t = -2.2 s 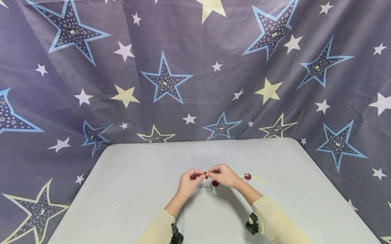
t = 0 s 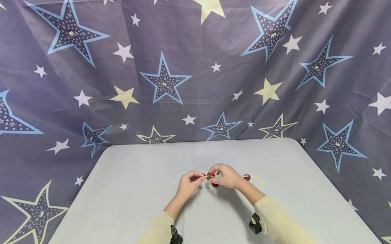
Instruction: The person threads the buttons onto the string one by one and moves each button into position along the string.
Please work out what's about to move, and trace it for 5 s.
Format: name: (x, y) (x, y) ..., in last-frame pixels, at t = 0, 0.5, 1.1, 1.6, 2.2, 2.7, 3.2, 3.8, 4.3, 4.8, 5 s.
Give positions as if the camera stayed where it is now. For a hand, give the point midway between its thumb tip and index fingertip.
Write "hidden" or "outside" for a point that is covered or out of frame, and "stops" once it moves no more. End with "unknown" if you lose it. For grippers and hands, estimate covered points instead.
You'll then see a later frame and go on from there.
pale yellow string: (242, 177) (219, 177) (220, 177) (222, 176) (224, 176) (219, 177) (220, 177) (222, 177) (225, 177) (228, 177) (229, 177)
bronze button: (208, 176) (211, 176) (214, 176) (216, 176) (219, 176) (222, 176) (224, 176) (227, 176) (230, 176) (233, 176) (234, 177)
right hand: (205, 177) (207, 176) (211, 176) (212, 176) (216, 176) (219, 176) (220, 176) (223, 177) (226, 177) (229, 177) (230, 177)

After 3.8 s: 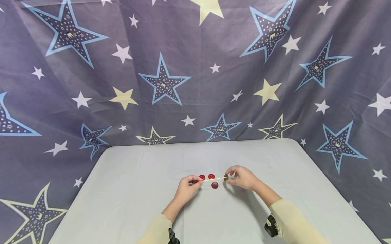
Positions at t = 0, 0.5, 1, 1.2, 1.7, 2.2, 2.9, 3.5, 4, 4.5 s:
pale yellow string: (222, 178) (225, 178) (227, 178) (228, 179) stops
bronze button: (226, 178) (229, 177) (232, 177) (233, 178) (235, 178) (238, 178) stops
right hand: (222, 178) (226, 178) (228, 178) (229, 178) (232, 179) (234, 178) stops

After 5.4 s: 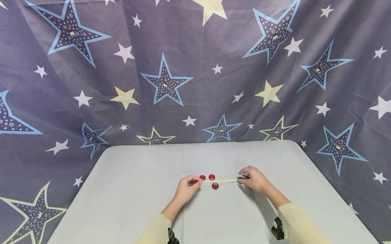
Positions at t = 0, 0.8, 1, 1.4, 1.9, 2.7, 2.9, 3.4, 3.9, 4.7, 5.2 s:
pale yellow string: (232, 180) (224, 181) (220, 181) (212, 181) (209, 181) (236, 180) (236, 180) (238, 180) (256, 182) (220, 173) (220, 171)
left hand: (198, 181) (200, 180) (200, 180) (202, 180) (203, 180) (205, 180) (205, 180) (205, 180) (206, 183) (212, 187) (212, 187)
right hand: (234, 177) (223, 176) (220, 176) (213, 178) (207, 181) (205, 181) (205, 181) (208, 181) (212, 179) (216, 173) (217, 171)

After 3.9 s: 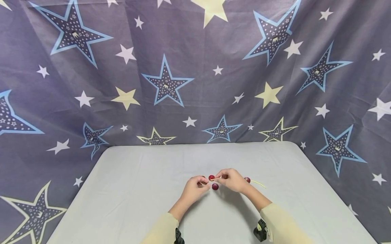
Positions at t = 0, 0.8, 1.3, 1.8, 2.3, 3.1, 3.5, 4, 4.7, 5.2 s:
pale yellow string: (255, 182) (220, 173) (220, 171) (220, 172) (219, 173) (218, 174) (253, 182) stops
dark red button: (215, 186) (215, 186) (214, 186) (214, 183) (212, 180) (206, 178) (204, 177) (203, 177) (205, 178) (206, 179)
left hand: (206, 184) (212, 187) (212, 188) (211, 184) (209, 181) (203, 178) stops
right hand: (212, 179) (216, 174) (217, 172) (218, 172) (217, 173) (215, 174) (214, 175) (210, 176) (207, 178) (206, 179)

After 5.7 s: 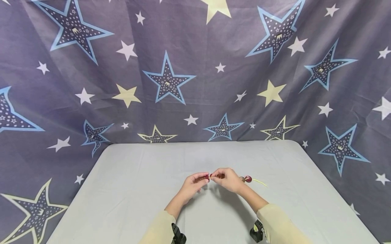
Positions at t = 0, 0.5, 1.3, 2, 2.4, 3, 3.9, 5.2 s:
pale yellow string: (254, 180) (238, 179) (238, 179) (237, 179) (237, 179) (237, 179) (237, 179) (219, 179)

